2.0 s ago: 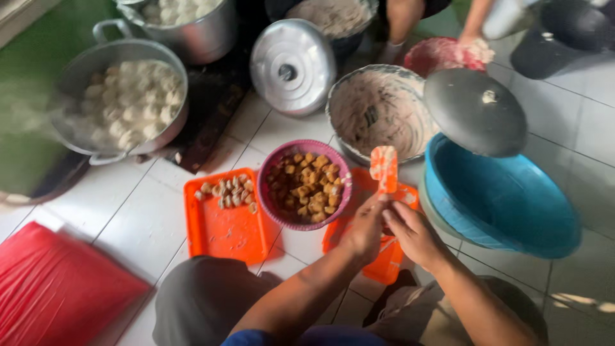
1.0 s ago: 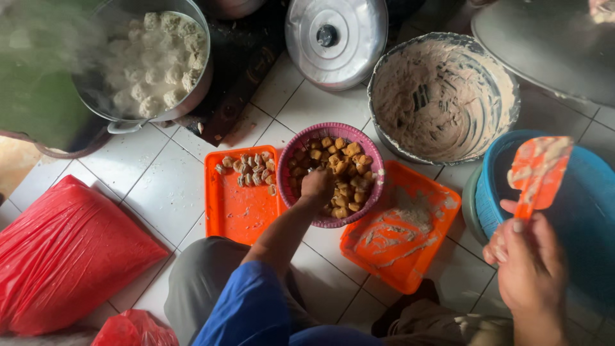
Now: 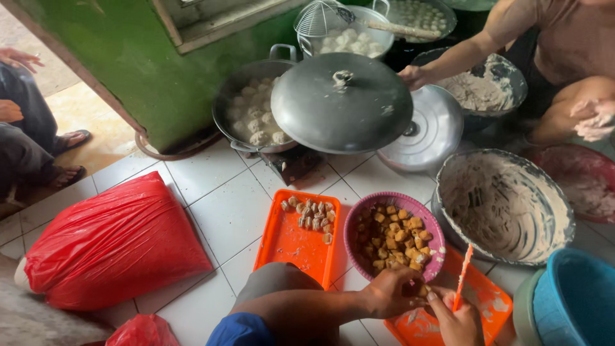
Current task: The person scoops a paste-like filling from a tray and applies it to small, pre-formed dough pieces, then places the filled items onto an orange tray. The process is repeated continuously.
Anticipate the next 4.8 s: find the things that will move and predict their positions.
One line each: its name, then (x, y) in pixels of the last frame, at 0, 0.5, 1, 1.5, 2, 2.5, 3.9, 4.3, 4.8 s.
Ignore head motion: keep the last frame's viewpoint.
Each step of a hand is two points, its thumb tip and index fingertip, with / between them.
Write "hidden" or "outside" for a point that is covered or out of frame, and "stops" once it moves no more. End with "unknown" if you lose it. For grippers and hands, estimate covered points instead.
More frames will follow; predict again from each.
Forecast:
orange plastic spatula: (463, 276) (468, 280) (460, 282) (471, 265) (484, 324) (466, 308) (457, 327) (449, 285) (449, 286)
golden fried dough piece: (423, 290) (426, 293) (423, 295) (421, 276) (396, 252) (399, 256) (413, 261) (416, 268) (421, 266)
left hand: (424, 304)/(421, 285) (425, 303)/(423, 287) (423, 304)/(419, 298) (409, 272)/(411, 273) (389, 249)/(390, 250) (392, 253)/(393, 254) (406, 260)/(408, 262) (417, 264)/(417, 266) (414, 263)/(415, 265)
right hand: (429, 291)/(426, 288) (434, 288)/(427, 284) (430, 297)/(427, 294) (450, 284)/(453, 295) (483, 327)/(486, 323) (472, 314)/(471, 308) (464, 336)/(455, 333) (455, 309)/(453, 305) (455, 313)/(461, 299)

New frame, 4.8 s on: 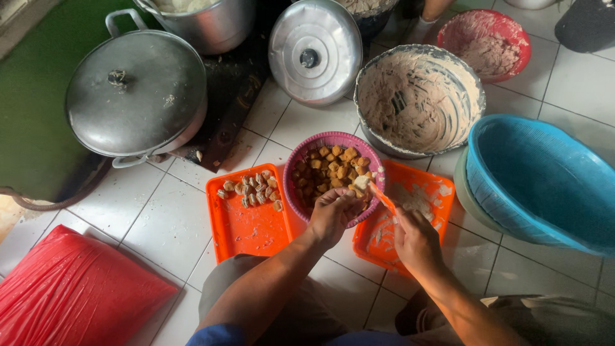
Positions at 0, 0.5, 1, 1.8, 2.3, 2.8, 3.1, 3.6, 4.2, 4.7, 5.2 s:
orange plastic spatula: (384, 199) (377, 198) (421, 201) (408, 214) (391, 213) (398, 220) (389, 162) (486, 166) (495, 189) (453, 180) (441, 169)
golden fried dough piece: (357, 191) (355, 195) (367, 206) (363, 197) (355, 180) (340, 178) (318, 167) hidden hidden hidden (389, 171)
left hand: (349, 192)/(350, 193) (345, 190)/(345, 192) (354, 203)/(356, 201) (349, 193)/(354, 192) (345, 188)/(338, 170) (331, 188)/(323, 170) (305, 164)/(304, 156) (321, 180)/(317, 164) (333, 186)/(331, 179) (355, 170)/(355, 170) (376, 168)/(391, 167)
right hand: (397, 220)/(397, 206) (401, 227)/(394, 203) (441, 219)/(439, 212) (438, 228)/(427, 210) (395, 247)/(390, 232) (415, 250)/(411, 238) (393, 185)/(388, 183) (491, 195)/(480, 191) (502, 224)/(488, 212) (464, 213)/(452, 208) (427, 203)/(430, 204)

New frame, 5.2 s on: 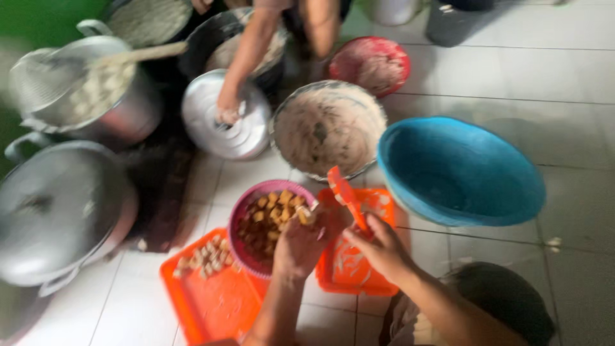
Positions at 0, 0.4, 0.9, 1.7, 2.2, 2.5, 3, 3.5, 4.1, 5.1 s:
orange plastic spatula: (349, 199) (333, 205) (341, 214) (330, 236) (326, 238) (317, 240) (322, 233) (331, 237) (337, 224) hidden
golden fried dough piece: (307, 214) (319, 230) (323, 237) (290, 232) (279, 235) (265, 239) (272, 242) (294, 239) (236, 223) (208, 284)
left hand: (294, 215)/(306, 210) (309, 230)/(325, 225) (320, 243)/(323, 233) (301, 239)/(302, 226) (288, 241)/(280, 228) (275, 246)/(263, 232) (285, 246)/(277, 235) (305, 244)/(301, 230) (238, 227)/(232, 223) (209, 279)/(205, 278)
right hand: (346, 234)/(351, 233) (325, 246)/(332, 223) (348, 247)/(349, 227) (358, 251)/(351, 240) (355, 248)/(346, 238) (351, 248)/(331, 245) (352, 249)/(343, 236) (361, 250)/(356, 238) (364, 247)/(361, 238) (415, 211)/(414, 209)

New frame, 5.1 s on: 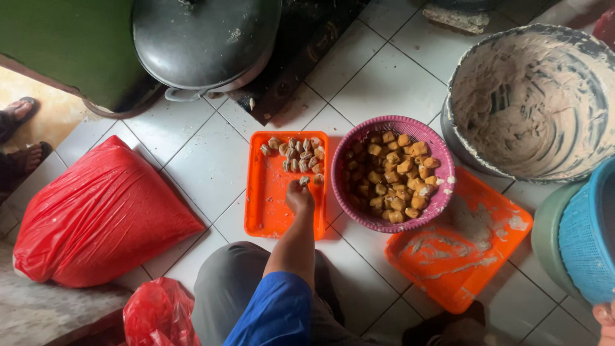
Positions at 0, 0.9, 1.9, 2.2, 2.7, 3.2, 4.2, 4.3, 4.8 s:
orange plastic spatula: hidden outside outside (550, 255) (568, 270) (614, 274) (492, 244) (491, 250) (479, 235)
golden fried dough piece: (304, 182) hidden hidden hidden (310, 170) stops
golden fried dough piece: hidden hidden hidden (489, 252) (499, 272) (512, 270) (396, 198) (407, 199) (411, 204)
left hand: (302, 175)/(299, 172) (323, 166)/(308, 151) (461, 197)/(460, 181) (462, 244)/(480, 228) (489, 285)/(499, 247) (495, 276)/(497, 261) (394, 200)/(395, 202) (398, 199)/(399, 200) (402, 207)/(403, 207)
right hand: (605, 281)/(606, 277) outside (571, 258)/(573, 247) (516, 278)/(521, 257) (506, 287)/(540, 316) (518, 286)/(521, 294) (501, 248)/(502, 246) (497, 252)/(498, 251) (485, 241)/(482, 234)

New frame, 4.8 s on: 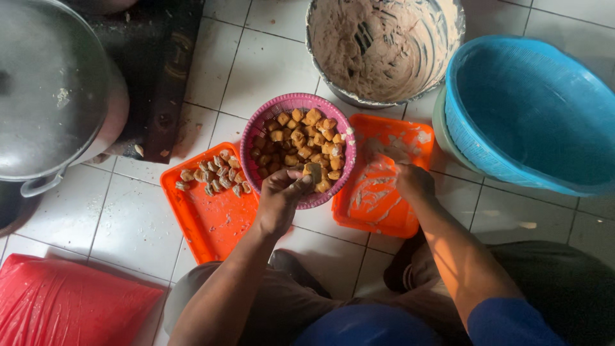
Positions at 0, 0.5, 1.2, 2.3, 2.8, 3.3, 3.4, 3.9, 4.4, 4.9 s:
orange plastic spatula: (389, 163) (378, 168) (383, 168) (380, 161) (383, 177) (431, 160) (430, 165) (434, 173) (428, 191) (466, 175)
golden fried dough piece: (312, 172) (306, 169) (306, 171) (307, 172) (310, 165) (360, 154) (368, 159) (383, 162) (379, 161) (410, 193)
left hand: (306, 179)/(307, 178) (299, 175)/(300, 175) (300, 177)/(300, 177) (300, 178)/(304, 177) (304, 164)/(307, 164) (357, 159)/(357, 164) (368, 164)/(367, 170) (377, 170)/(378, 173) (370, 171)/(374, 177) (389, 192)/(396, 191)
right hand: (395, 166)/(391, 161) (382, 170)/(378, 169) (395, 176)/(392, 177) (379, 160)/(377, 155) (382, 179)/(374, 175) (458, 189)/(452, 168) (455, 196)/(454, 176) (464, 206)/(464, 189) (472, 227)/(464, 209) (501, 209)/(493, 188)

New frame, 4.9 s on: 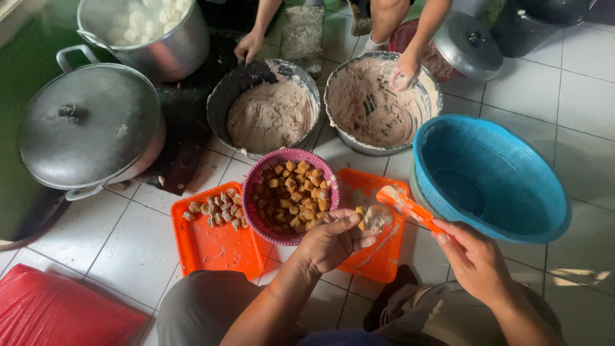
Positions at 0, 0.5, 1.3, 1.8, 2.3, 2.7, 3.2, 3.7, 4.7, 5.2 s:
orange plastic spatula: (415, 210) (400, 225) (417, 226) (404, 225) (409, 217) (402, 226) (399, 242) (391, 224) (430, 189) (443, 177)
golden fried dough piece: (369, 217) (370, 226) (354, 199) (356, 208) (363, 226) (361, 218) (357, 203) (354, 203) (206, 230) (223, 229)
left hand: (354, 216)/(359, 215) (357, 219)/(367, 221) (337, 204)/(342, 205) (343, 213)/(343, 199) (351, 225)/(362, 200) (351, 219)/(361, 202) (352, 213)/(350, 197) (358, 217)/(349, 198) (202, 220)/(194, 223) (221, 228)/(212, 221)
right hand: (441, 238)/(436, 222) (436, 245)/(427, 228) (436, 258)/(435, 241) (427, 255)/(425, 239) (441, 240)/(435, 224) (436, 245)/(432, 230) (426, 259)/(423, 245) (416, 253)/(414, 238) unknown

